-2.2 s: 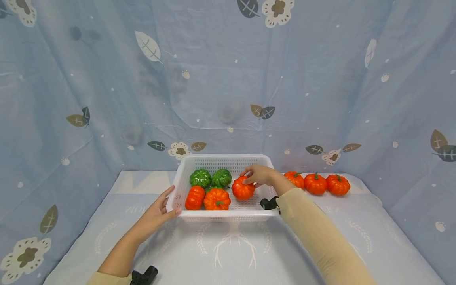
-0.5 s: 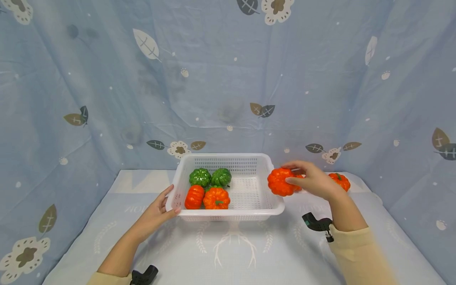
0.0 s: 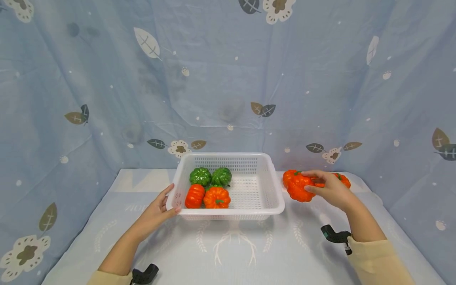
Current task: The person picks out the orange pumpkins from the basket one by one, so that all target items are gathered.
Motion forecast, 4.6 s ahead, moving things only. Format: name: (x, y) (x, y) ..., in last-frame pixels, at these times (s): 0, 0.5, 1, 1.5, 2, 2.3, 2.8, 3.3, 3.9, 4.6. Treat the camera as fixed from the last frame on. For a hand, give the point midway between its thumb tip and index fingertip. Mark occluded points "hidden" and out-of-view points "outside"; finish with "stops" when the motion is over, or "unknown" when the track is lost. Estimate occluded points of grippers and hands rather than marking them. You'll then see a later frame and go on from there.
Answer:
orange toy pumpkin: (301, 188) (309, 196) (309, 197) (308, 202) (307, 206) (306, 204) (303, 200) stops
right hand: (302, 182) (308, 190) (306, 192) (306, 192) (307, 201) (305, 200) (302, 199) (302, 199) (302, 199) (303, 190)

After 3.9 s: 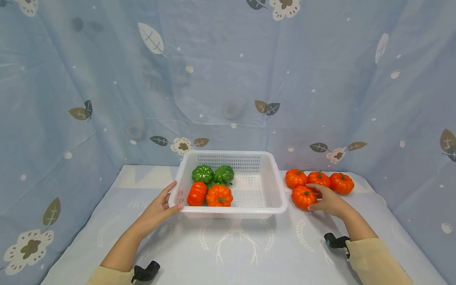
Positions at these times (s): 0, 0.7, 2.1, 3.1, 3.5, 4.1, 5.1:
orange toy pumpkin: (219, 196) (219, 196) (219, 196) (218, 197) (219, 197) (235, 185) (314, 180)
right hand: (305, 198) (307, 190) (241, 185) (217, 191) (217, 192) (236, 179) (319, 174)

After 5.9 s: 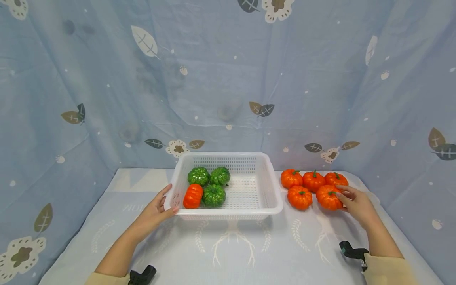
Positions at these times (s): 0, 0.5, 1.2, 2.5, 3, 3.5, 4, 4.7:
right hand: (334, 191) (332, 195) (326, 200) (310, 178) (277, 177) (234, 181) (207, 186) (190, 193)

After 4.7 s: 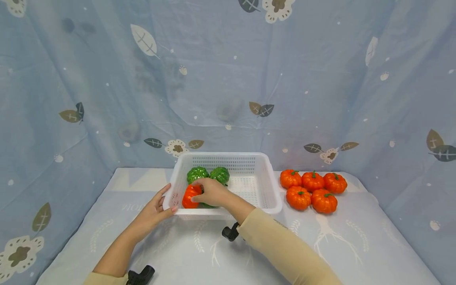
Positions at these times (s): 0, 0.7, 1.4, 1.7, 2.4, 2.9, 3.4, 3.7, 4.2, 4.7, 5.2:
orange toy pumpkin: (192, 197) (191, 197) (189, 195) (193, 186) (231, 171) (267, 171) (305, 177) (326, 184) (352, 191) (353, 201) (351, 203)
right hand: (189, 193) (187, 192) (186, 191) (190, 183) (230, 167) (269, 167) (304, 173) (325, 178) (350, 184) (350, 194) (349, 198)

